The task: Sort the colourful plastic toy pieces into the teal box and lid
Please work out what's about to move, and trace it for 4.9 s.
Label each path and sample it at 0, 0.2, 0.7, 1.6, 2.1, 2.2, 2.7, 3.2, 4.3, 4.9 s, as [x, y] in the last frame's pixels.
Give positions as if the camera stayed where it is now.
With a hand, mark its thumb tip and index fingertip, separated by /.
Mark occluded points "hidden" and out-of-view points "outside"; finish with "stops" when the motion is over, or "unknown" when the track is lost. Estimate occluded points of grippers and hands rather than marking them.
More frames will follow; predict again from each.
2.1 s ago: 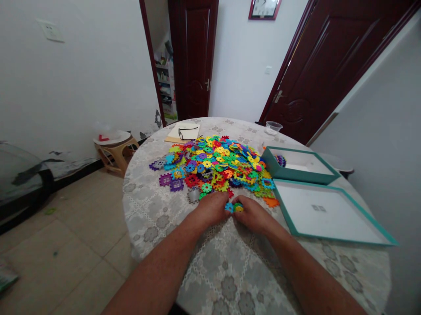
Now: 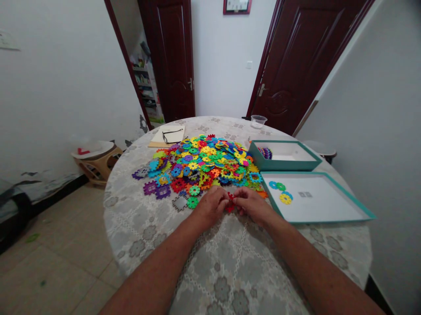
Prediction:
small dark red disc: [231, 198] hidden hidden hidden [277, 190] stops
left hand: [226, 202]/[228, 204] [227, 204]/[230, 195] [229, 202]/[229, 194] [221, 200]/[225, 192] [230, 205]/[231, 203] [229, 205]/[229, 204] [189, 205]/[191, 190] [198, 207]/[200, 191] [191, 193]/[192, 191] [189, 185]/[191, 185]
right hand: [232, 201]/[234, 199] [230, 202]/[231, 200] [229, 207]/[223, 201] [253, 188]/[253, 190] [237, 199]/[232, 194] [230, 206]/[223, 202] [230, 205]/[228, 209] [231, 205]/[228, 210] [232, 202]/[229, 204] [235, 197]/[232, 201]

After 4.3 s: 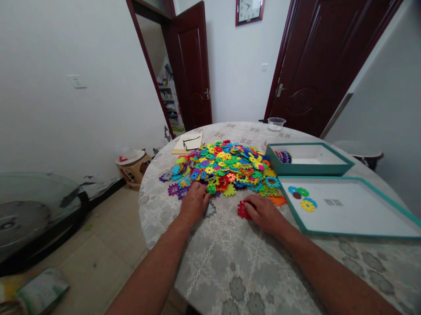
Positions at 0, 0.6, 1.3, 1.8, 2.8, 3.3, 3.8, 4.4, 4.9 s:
small green disc: hidden hidden [233, 208] [240, 205] [238, 207] [247, 201] [248, 203] [248, 199] [249, 195]
green gear: hidden hidden hidden hidden [218, 199] [223, 201] [234, 207] [235, 209] hidden
orange gear: hidden hidden hidden hidden [227, 200] [238, 208] [238, 208] [238, 207] hidden
left hand: [208, 195]/[209, 193] [206, 188]/[208, 187] [230, 210]/[230, 209] [219, 196]/[216, 188] [222, 198]/[226, 196] [224, 203]/[226, 195] [233, 209]/[236, 207] [231, 209]/[235, 205] [228, 204]/[230, 198]
right hand: [247, 205]/[244, 207] [250, 201]/[248, 204] [239, 210]/[234, 210] [243, 205]/[241, 206] [244, 203]/[243, 206] [249, 200]/[249, 202] [251, 201]/[249, 201] [240, 207]/[237, 204] [253, 197]/[248, 193]

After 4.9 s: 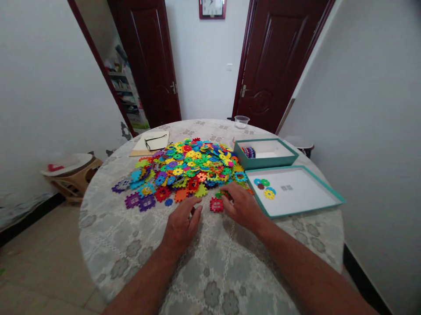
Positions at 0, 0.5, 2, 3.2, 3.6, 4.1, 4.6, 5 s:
red square toothed piece: [216, 205] [216, 205] [211, 211] stops
grey square toothed piece: [171, 222] [171, 222] [177, 216] [163, 223] [169, 221] [171, 217] [173, 213] [175, 213]
left hand: [198, 208]/[201, 201] [172, 202]/[175, 199] [183, 216]/[185, 212] [179, 215]/[177, 216] [179, 217]/[178, 217] stops
right hand: [223, 196]/[219, 193] [248, 180]/[244, 177] [214, 210]/[210, 211] [216, 213]/[215, 212] [215, 212]/[213, 213] stops

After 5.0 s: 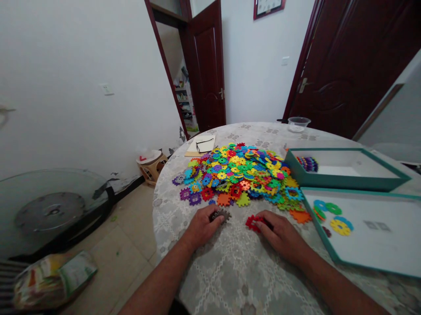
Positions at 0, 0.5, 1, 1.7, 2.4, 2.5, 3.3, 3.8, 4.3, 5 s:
red square toothed piece: [254, 223] [254, 222] [255, 222] [252, 222] [253, 223] [253, 222] [252, 220] [247, 217] [244, 217] [243, 219]
grey square toothed piece: [221, 214] [221, 213] [220, 213] [221, 213] [222, 212] [220, 212] [230, 211] [246, 213] [241, 214] [243, 216]
left hand: [222, 218]/[221, 219] [222, 216]/[220, 219] [222, 215]/[220, 217] [220, 216]/[220, 218] [221, 216]/[221, 218] [221, 216]/[220, 218] [228, 214]/[228, 216] [242, 221]/[248, 219] [238, 219]/[242, 215] [236, 217]/[244, 207]
right hand: [258, 223]/[254, 227] [258, 223]/[257, 228] [258, 222]/[258, 228] [256, 223]/[253, 225] [256, 224]/[254, 226] [257, 224]/[254, 226] [256, 221]/[252, 223] [251, 219]/[252, 218] [262, 194]/[258, 187] [250, 216]/[248, 218]

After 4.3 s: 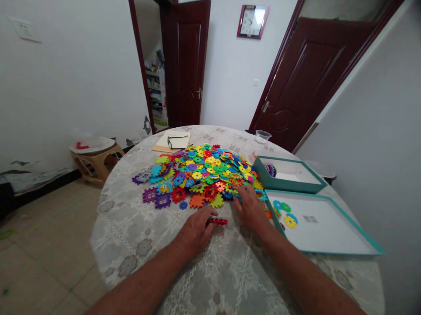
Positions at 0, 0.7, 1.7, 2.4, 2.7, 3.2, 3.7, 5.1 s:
red square toothed piece: [219, 221] [218, 223] [221, 226] [217, 224] [215, 227] [221, 228] [224, 230] [225, 232]
grey square toothed piece: [216, 218] [218, 220] [221, 224] [217, 222] [216, 225] [220, 227] [222, 227] [224, 229]
lime square toothed piece: hidden [219, 216] [222, 222] [218, 219] [217, 221] [220, 224] [221, 225] [224, 226]
left hand: [212, 223]/[217, 219] [211, 222]/[219, 210] [214, 227]/[221, 223] [213, 223]/[217, 212] [213, 223]/[216, 207] [218, 229]/[220, 225] [219, 230]/[219, 225] [221, 231]/[225, 223]
right hand: [236, 197]/[233, 190] [226, 219]/[223, 222] [244, 205]/[243, 204] [232, 223]/[227, 223] [232, 226]/[226, 226] [235, 220]/[229, 219] [246, 206]/[246, 208] [240, 213]/[240, 217]

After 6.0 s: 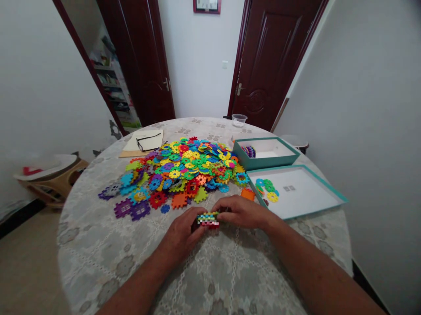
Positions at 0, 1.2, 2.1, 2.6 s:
left hand: [208, 226]/[209, 218] [204, 222]/[206, 211] [202, 223]/[205, 208] [199, 224]/[201, 199]
right hand: [218, 219]/[212, 219] [214, 208]/[212, 212] [238, 156]/[239, 159] [224, 164]/[223, 164]

